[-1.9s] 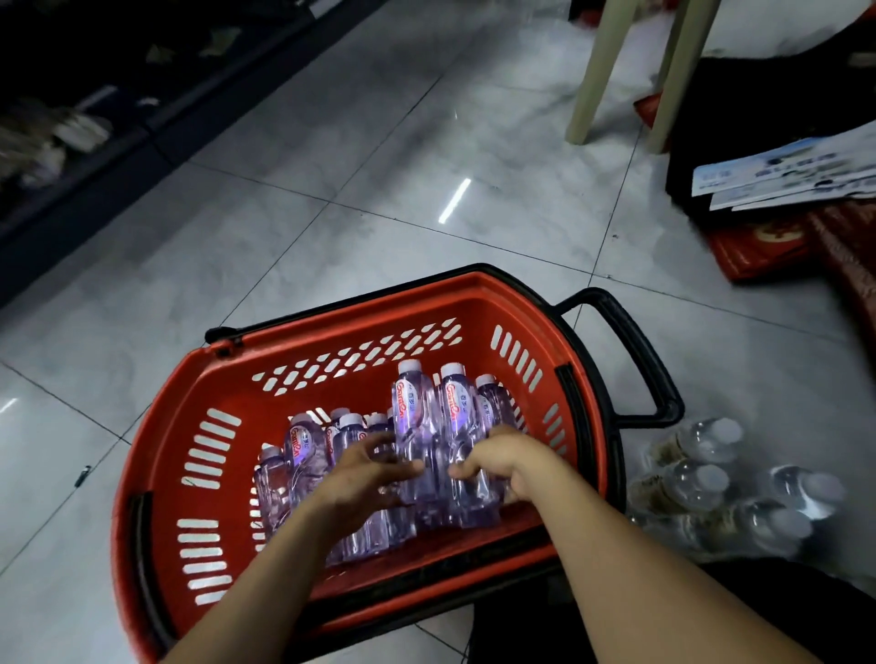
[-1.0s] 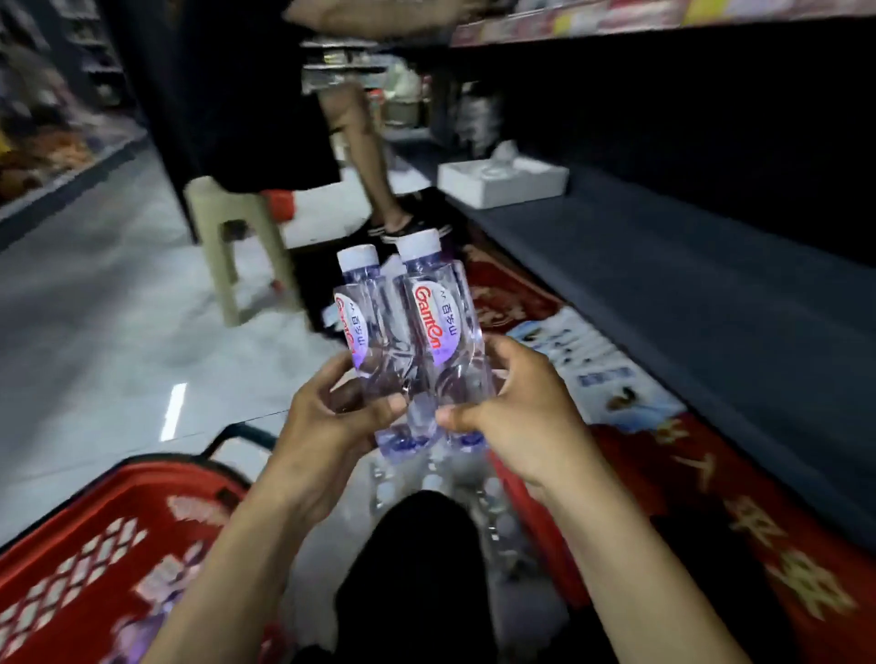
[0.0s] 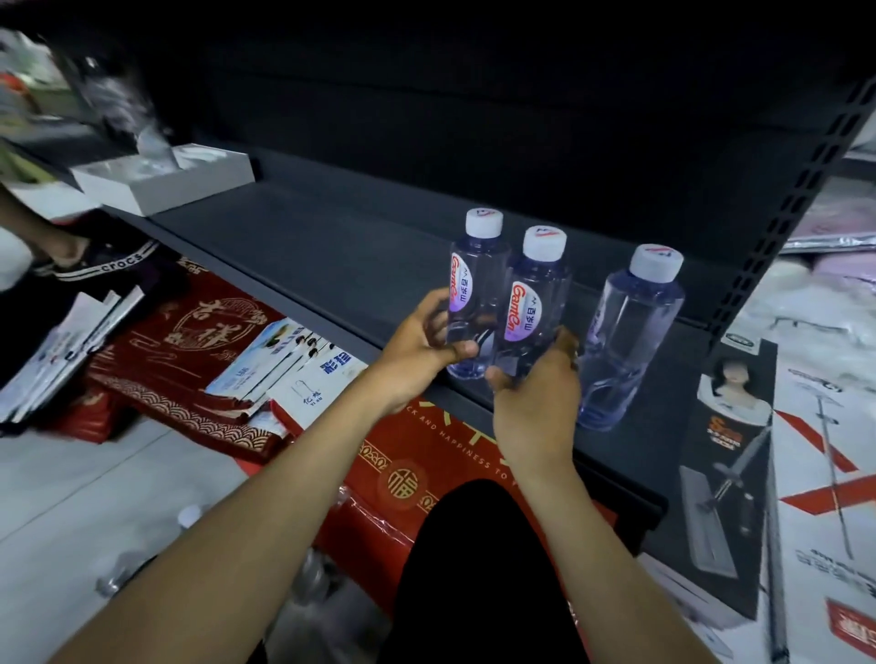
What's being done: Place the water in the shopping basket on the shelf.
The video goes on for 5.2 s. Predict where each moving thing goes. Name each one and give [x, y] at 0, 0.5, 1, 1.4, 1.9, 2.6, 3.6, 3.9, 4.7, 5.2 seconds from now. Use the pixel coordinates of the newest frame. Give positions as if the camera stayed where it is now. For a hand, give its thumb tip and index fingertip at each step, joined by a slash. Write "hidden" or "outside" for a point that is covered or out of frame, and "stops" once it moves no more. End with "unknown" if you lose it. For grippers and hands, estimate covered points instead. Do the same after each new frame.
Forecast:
Ganten water bottle: [627, 338] [618, 333] [609, 342] [520, 369] stops
Ganten water bottle: hidden hidden hidden hidden hidden outside outside hidden outside [198, 255]
Ganten water bottle: hidden hidden hidden hidden hidden outside outside outside outside [272, 257]
left hand: [473, 352]/[472, 302] [483, 352]/[469, 306] [486, 353]/[469, 305] [317, 391]/[297, 316] outside outside outside outside outside [222, 316]/[227, 262]
right hand: [500, 374]/[541, 328] [557, 373]/[644, 336] [580, 389]/[632, 335] [442, 444]/[451, 379] outside outside outside outside outside [257, 312]/[291, 265]

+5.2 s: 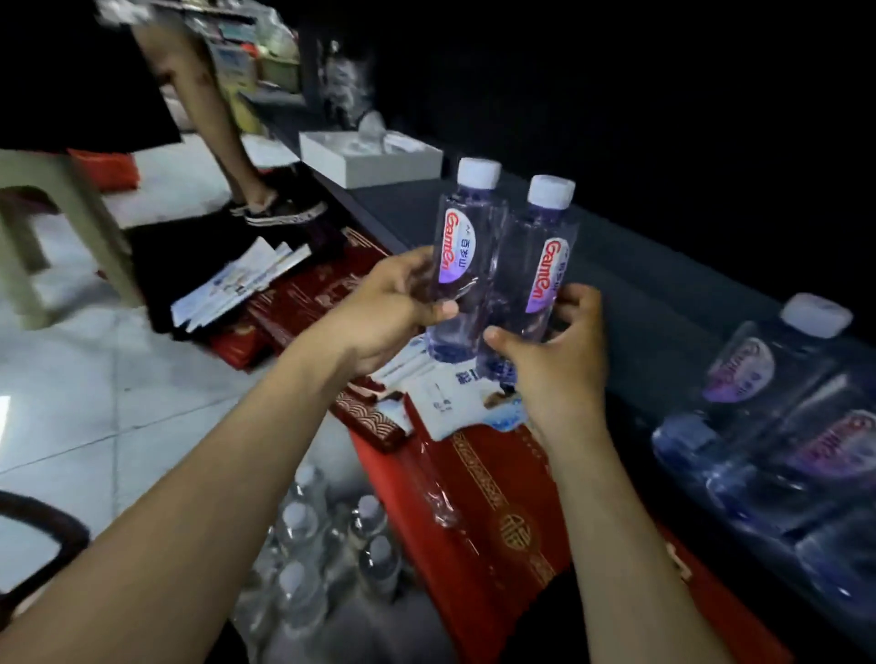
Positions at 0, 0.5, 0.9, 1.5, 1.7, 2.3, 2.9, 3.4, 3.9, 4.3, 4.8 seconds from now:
Ganten water bottle: [463, 260] [576, 287] [594, 291] stops
Ganten water bottle: [528, 281] [630, 311] [646, 316] [647, 331] stops
left hand: [448, 321]/[466, 268] [558, 336]/[568, 292] [568, 339]/[575, 300] [494, 344]/[504, 287] [366, 355]/[372, 294] outside outside outside outside outside outside
right hand: [488, 331]/[542, 294] [579, 353]/[644, 330] [575, 357]/[664, 331] [538, 397]/[595, 331] [404, 404]/[410, 342] outside outside outside outside outside outside

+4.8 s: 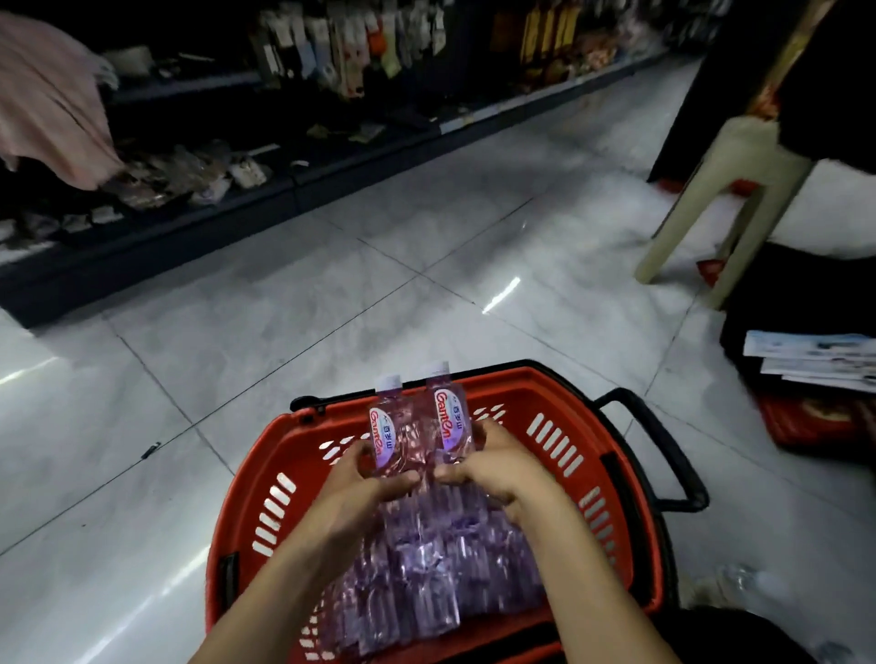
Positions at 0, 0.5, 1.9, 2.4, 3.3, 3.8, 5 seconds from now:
Ganten water bottle: [396, 449] [872, 511] hidden hidden hidden hidden hidden
Ganten water bottle: [449, 435] outside hidden hidden hidden hidden hidden
left hand: [421, 481]/[399, 445] outside/[861, 492] unknown
right hand: [434, 479]/[448, 439] outside unknown

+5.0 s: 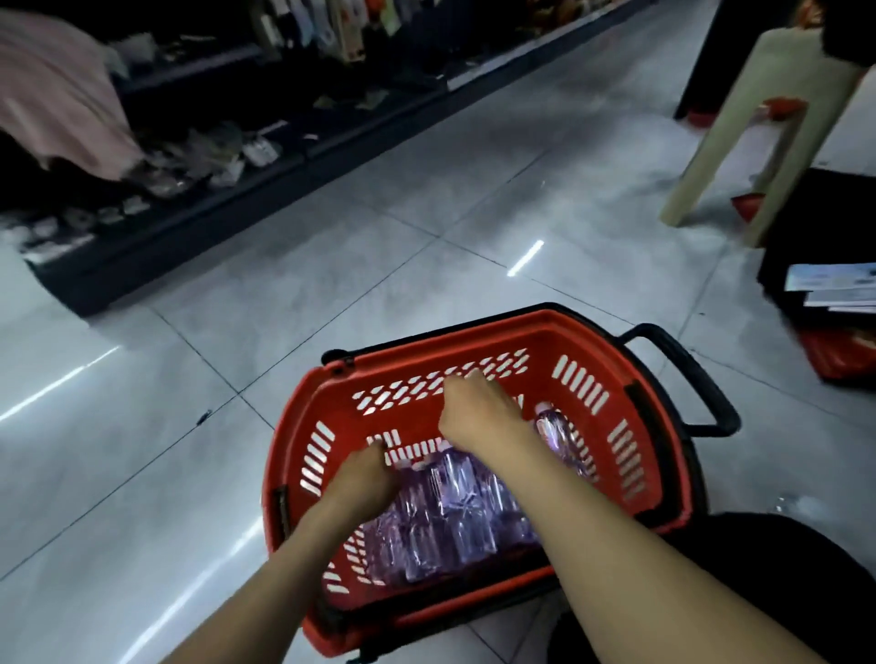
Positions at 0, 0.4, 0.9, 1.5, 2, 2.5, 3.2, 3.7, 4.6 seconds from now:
Ganten water bottle: hidden [462, 491] [460, 491] [437, 484] [484, 393] outside hidden hidden hidden
Ganten water bottle: hidden [489, 459] [491, 463] [471, 473] [531, 405] outside hidden hidden hidden
left hand: [401, 468]/[388, 453] [465, 508]/[459, 495] [480, 488]/[454, 497] [445, 486]/[454, 491] [488, 405]/[491, 382] outside unknown
right hand: [458, 414]/[454, 397] [486, 486]/[489, 460] [486, 488]/[500, 467] [464, 497]/[479, 472] [501, 447]/[526, 395] outside unknown

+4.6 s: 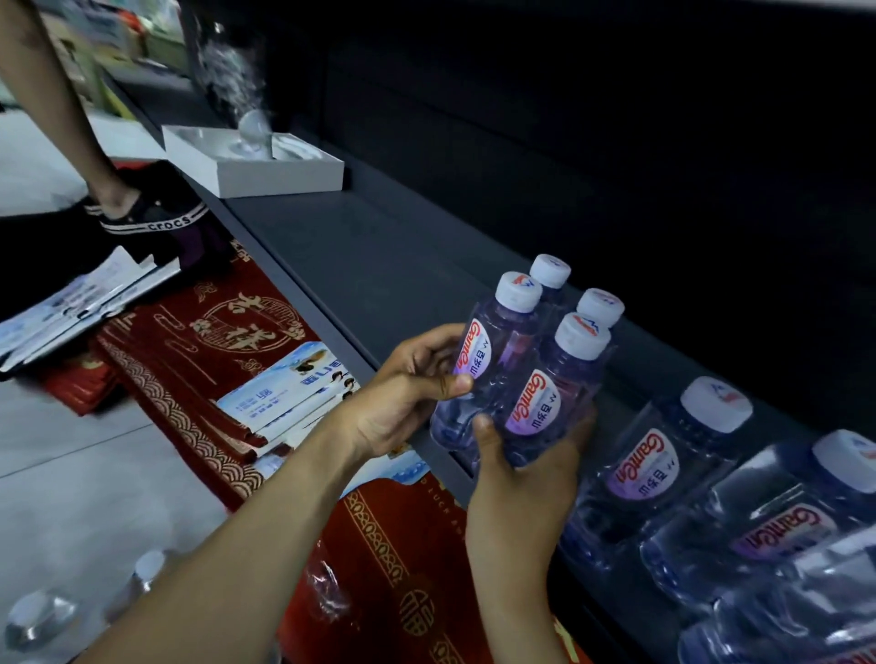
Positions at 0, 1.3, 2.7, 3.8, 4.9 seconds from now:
left hand: [476, 384]/[490, 340] outside unknown
right hand: [475, 414]/[579, 377] [19, 616]/[22, 515] unknown

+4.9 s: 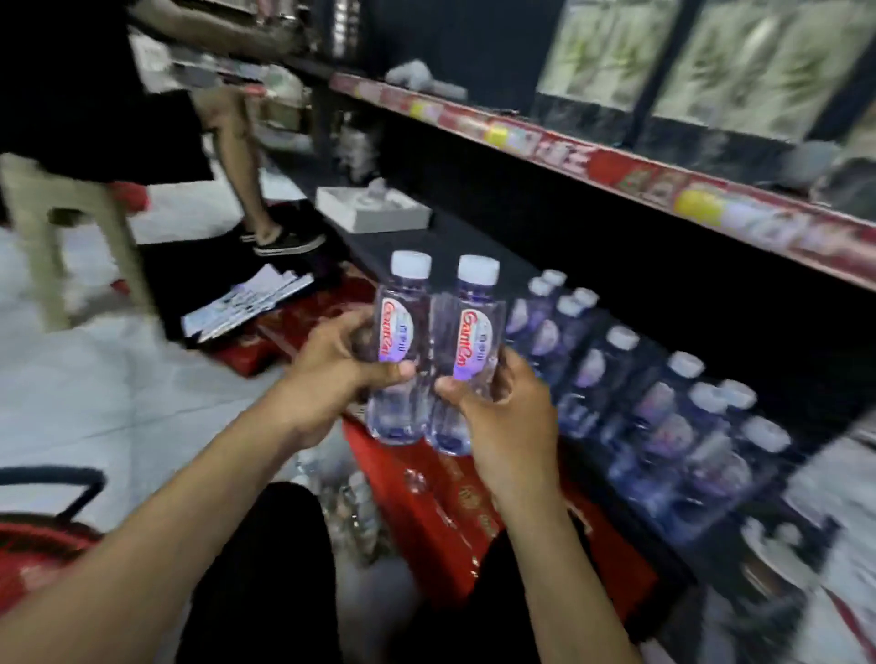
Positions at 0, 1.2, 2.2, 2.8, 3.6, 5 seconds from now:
Ganten water bottle: [401, 349] [655, 457] [672, 440] [676, 441] hidden hidden
Ganten water bottle: [465, 356] [726, 505] [726, 480] [726, 476] hidden hidden
left hand: [410, 382]/[411, 330] [655, 492]/[652, 437] [665, 476]/[662, 413] [646, 448]/[640, 396] outside outside
right hand: [433, 383]/[458, 356] [687, 518]/[737, 498] [683, 488]/[730, 465] [702, 503]/[757, 485] [115, 480]/[100, 443] outside

